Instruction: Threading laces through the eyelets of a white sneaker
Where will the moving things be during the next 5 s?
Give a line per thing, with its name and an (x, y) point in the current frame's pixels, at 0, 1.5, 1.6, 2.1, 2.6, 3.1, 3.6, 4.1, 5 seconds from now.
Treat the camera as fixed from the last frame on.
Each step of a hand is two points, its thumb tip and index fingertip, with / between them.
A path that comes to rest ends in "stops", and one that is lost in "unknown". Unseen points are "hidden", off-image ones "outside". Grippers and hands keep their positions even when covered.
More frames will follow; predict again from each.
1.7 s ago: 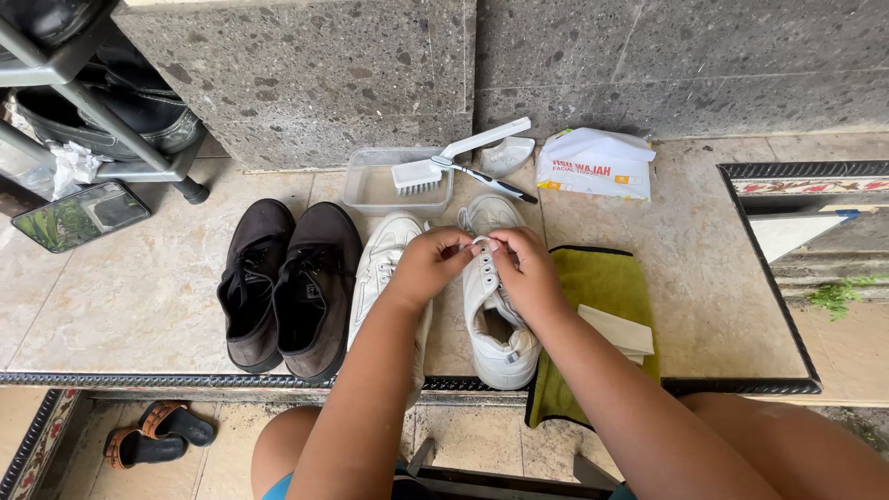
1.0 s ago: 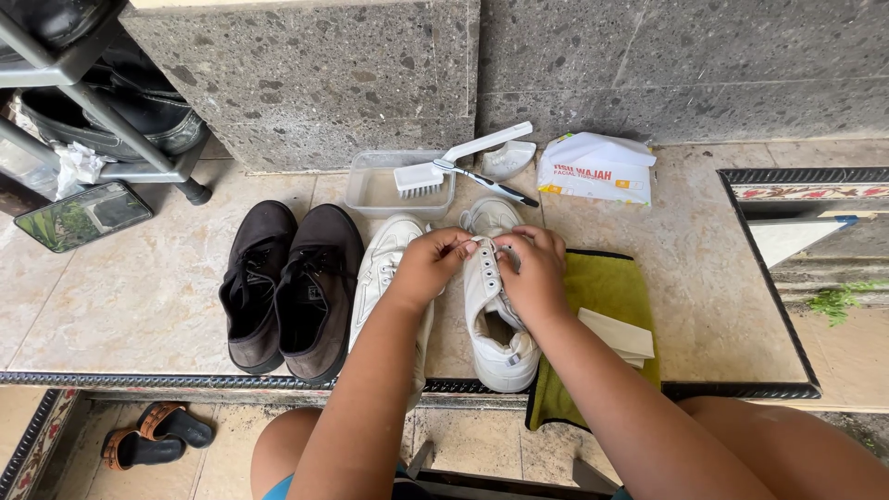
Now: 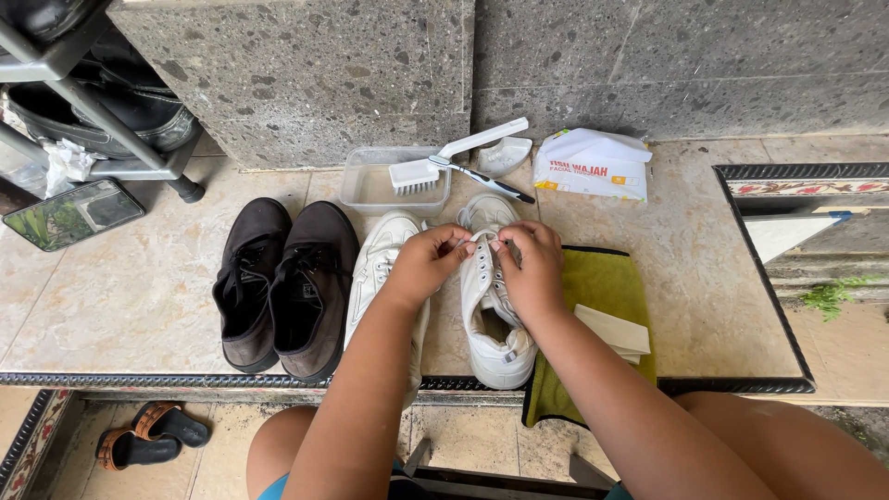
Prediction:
left hand: (472, 249)/(474, 243) (480, 248)/(479, 240) (482, 244)/(482, 236) (469, 233)/(482, 222) (478, 253)/(479, 242) stops
right hand: (499, 244)/(502, 240) (505, 244)/(497, 229) (495, 245)/(490, 234) (492, 247)/(488, 239) (489, 244)/(492, 240) (479, 250)/(485, 240) (495, 249)/(485, 243) stops

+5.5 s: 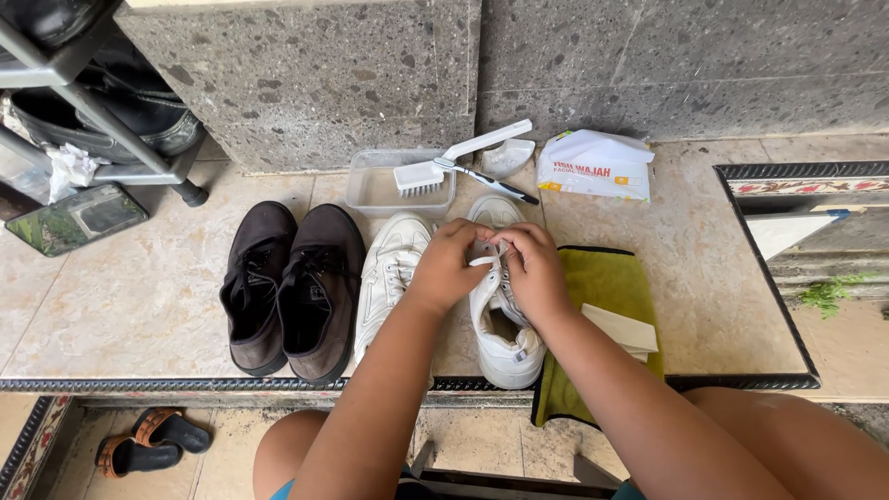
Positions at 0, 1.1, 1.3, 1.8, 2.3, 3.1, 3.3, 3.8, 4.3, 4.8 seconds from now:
white shoelace: (486, 258) (465, 239) (465, 231) (477, 244) (480, 247) (477, 240) (476, 240) (477, 251) stops
left hand: (491, 261)/(492, 234) (489, 238)/(493, 231) (479, 234)/(485, 219) (492, 255)/(495, 236) (488, 253)/(496, 234) (492, 244)/(493, 235) (493, 243)/(490, 236) (489, 249)/(497, 234) stops

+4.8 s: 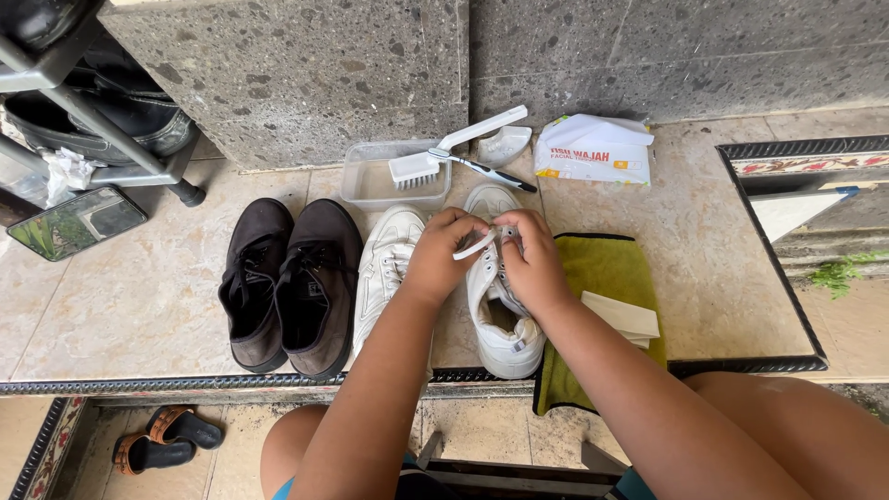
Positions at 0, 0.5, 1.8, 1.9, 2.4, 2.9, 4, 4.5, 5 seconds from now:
white shoelace: (475, 247) (473, 242) (484, 270) (485, 274) (484, 281) (487, 277) (482, 268) (482, 284) (482, 287)

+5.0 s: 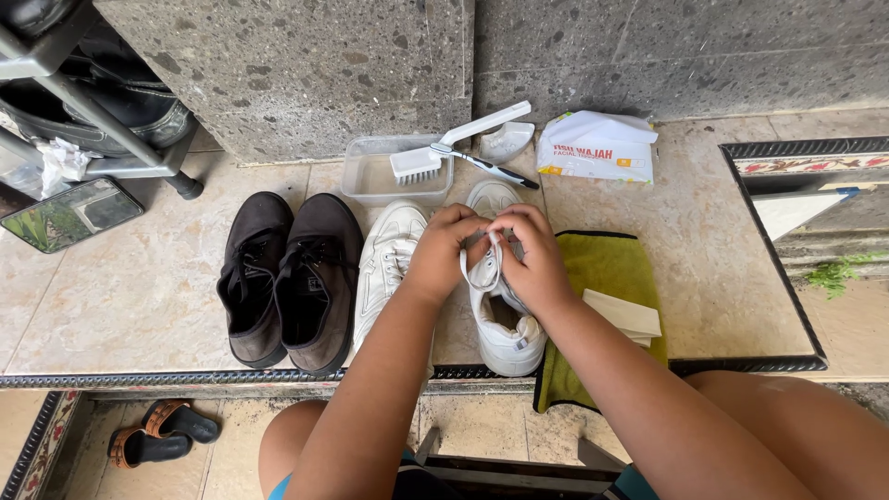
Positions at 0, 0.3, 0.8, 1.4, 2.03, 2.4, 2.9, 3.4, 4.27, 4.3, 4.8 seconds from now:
left hand: (491, 238)/(495, 230) (489, 231)/(495, 225) (489, 232)/(493, 215) (489, 239)/(490, 225) (491, 235)/(492, 229) (491, 232)/(491, 227) (493, 239)/(484, 221) (490, 238)/(490, 227) (485, 230)/(489, 223) (485, 230)/(489, 223) (485, 234)/(481, 217)

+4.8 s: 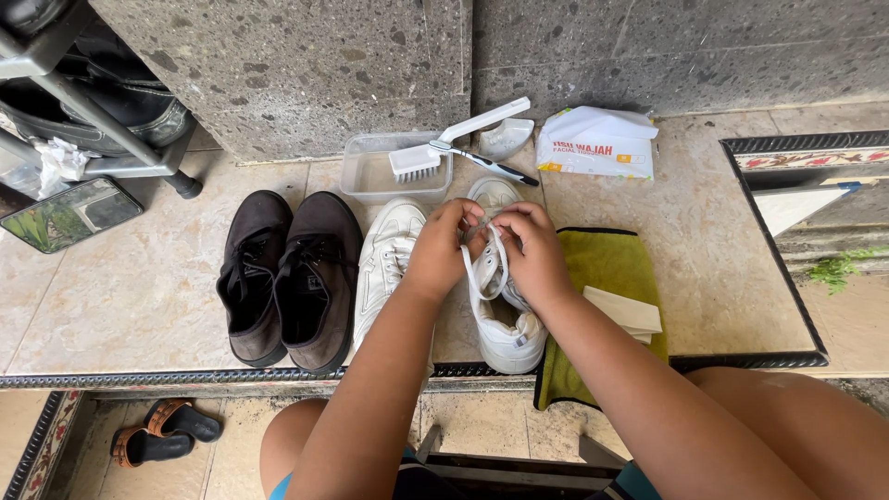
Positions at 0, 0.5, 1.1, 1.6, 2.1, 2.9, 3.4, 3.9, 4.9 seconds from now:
left hand: (484, 232)/(480, 214) (488, 233)/(493, 221) (490, 232)/(491, 224) (489, 227)/(491, 223) (486, 224)/(489, 221) (486, 224)/(489, 221) (503, 244)/(485, 209) (502, 245)/(490, 221) (490, 230)/(489, 224)
right hand: (500, 228)/(495, 223) (502, 227)/(493, 222) (499, 226)/(490, 223) (502, 232)/(495, 218) (498, 230)/(493, 221) (499, 229)/(496, 224) (505, 228)/(498, 225) (508, 225)/(500, 224) (511, 227)/(511, 205)

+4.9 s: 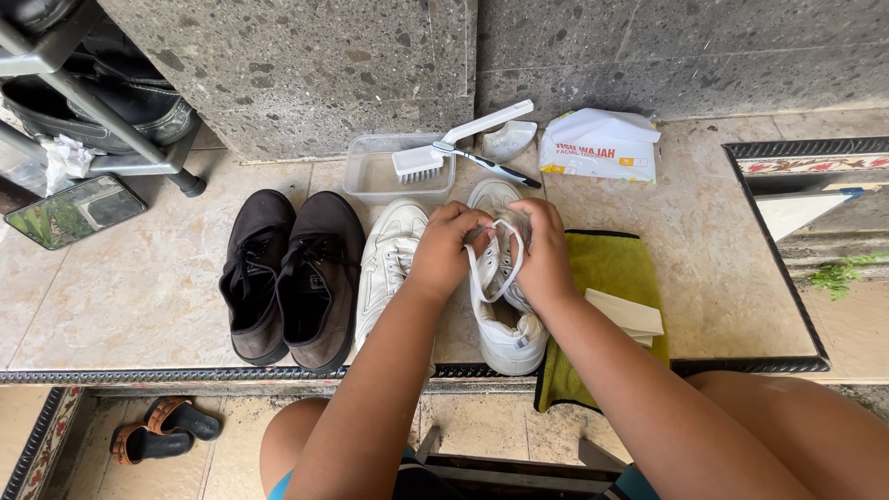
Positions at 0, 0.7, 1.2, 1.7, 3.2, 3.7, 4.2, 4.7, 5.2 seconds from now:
left hand: (492, 231)/(491, 225) (491, 229)/(490, 226) (494, 235)/(495, 230) (495, 235)/(496, 230) (484, 251)/(498, 255) (486, 249)/(495, 259) (483, 244)/(502, 247) (483, 241)/(489, 230) (492, 237)/(491, 219)
right hand: (513, 228)/(513, 206) (515, 245)/(502, 214) (512, 239)/(503, 220) (509, 237)/(504, 223) (510, 244)/(504, 232) (510, 246)/(503, 234) (512, 247)/(505, 236) (505, 241)/(503, 233) (492, 219)/(490, 215)

